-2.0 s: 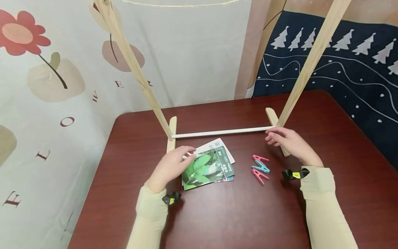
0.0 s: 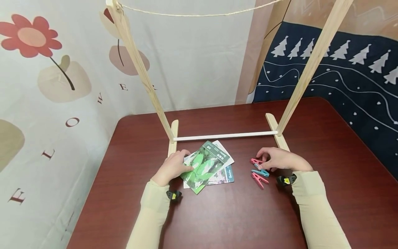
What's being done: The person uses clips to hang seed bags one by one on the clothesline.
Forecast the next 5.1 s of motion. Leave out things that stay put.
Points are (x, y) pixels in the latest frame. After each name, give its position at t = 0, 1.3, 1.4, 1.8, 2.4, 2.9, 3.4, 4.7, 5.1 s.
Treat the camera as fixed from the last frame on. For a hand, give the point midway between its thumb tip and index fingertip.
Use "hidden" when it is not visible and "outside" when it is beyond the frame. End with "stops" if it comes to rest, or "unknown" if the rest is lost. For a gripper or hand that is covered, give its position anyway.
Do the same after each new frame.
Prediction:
red clip: (257, 163) (257, 155) (257, 155) (257, 155) (258, 153) (258, 151) (258, 151) (258, 146) (259, 144)
right hand: (253, 163) (254, 157) (255, 156) (257, 155) (256, 154) (255, 153) (255, 154) (256, 146) (257, 148)

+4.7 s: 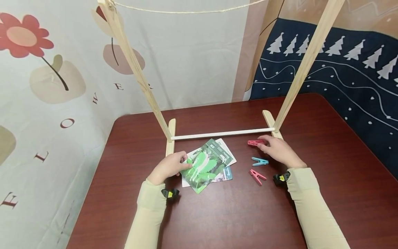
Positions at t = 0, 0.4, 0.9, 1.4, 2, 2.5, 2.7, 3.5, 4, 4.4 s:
green leaf seed bag: (206, 165) (205, 166) (203, 167) (204, 153) (203, 150) (203, 144) (201, 141) (191, 125) (180, 112) (177, 105)
red clip: (256, 143) (256, 142) (256, 138) (253, 138) (255, 136) (256, 135) (256, 133) (259, 119) (255, 111) (250, 95)
left hand: (183, 166) (181, 164) (182, 161) (181, 153) (179, 150) (179, 146) (177, 145) (166, 133) (156, 123) (154, 116)
right hand: (254, 143) (255, 145) (254, 142) (253, 142) (255, 139) (255, 135) (256, 133) (261, 118) (256, 109) (251, 94)

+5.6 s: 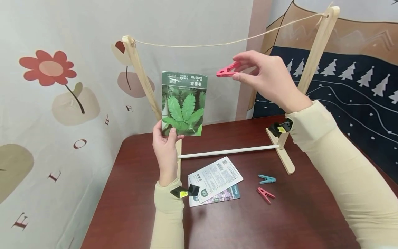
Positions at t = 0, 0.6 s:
red clip: (228, 71) (217, 53)
right hand: (229, 68) (219, 48)

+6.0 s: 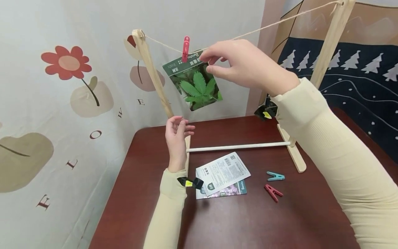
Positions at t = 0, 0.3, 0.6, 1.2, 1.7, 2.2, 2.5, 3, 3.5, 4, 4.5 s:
left hand: (177, 119) (181, 120) (190, 127) (200, 134) (199, 139) (194, 142) (194, 144) (197, 146) (204, 150) (209, 153) (212, 157)
right hand: (199, 65) (209, 71) (220, 84) (240, 108) (259, 128) (272, 140) (274, 143) (269, 151) (266, 159) (263, 167) (263, 170)

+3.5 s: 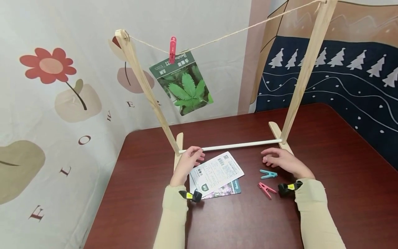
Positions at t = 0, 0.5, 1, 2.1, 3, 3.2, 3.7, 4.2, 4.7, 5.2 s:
blue clip: (269, 174) (269, 174) (269, 174) (267, 172) (269, 175) (269, 175) (267, 174) (267, 168) (262, 162) (258, 165)
left hand: (196, 151) (201, 154) (204, 158) (207, 160) (211, 167) (212, 167) (211, 164) (209, 162) stops
right hand: (258, 157) (255, 165) (255, 168) (257, 164) (255, 170) (255, 170) (256, 167) (258, 163) (259, 157) (256, 161)

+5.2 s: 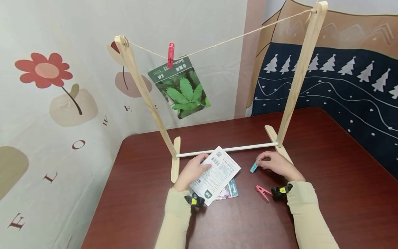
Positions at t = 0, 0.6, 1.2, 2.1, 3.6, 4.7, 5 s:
white seed bag: (215, 175) (214, 175) (214, 175) (215, 170) (213, 155) (217, 137) (220, 131)
blue clip: (254, 167) (254, 166) (251, 167) (252, 159) (255, 149) (260, 124) (263, 113)
left hand: (206, 161) (205, 161) (203, 160) (200, 157) (196, 151) (200, 135) (202, 128)
right hand: (252, 164) (252, 166) (250, 168) (251, 160) (255, 149) (263, 124) (266, 113)

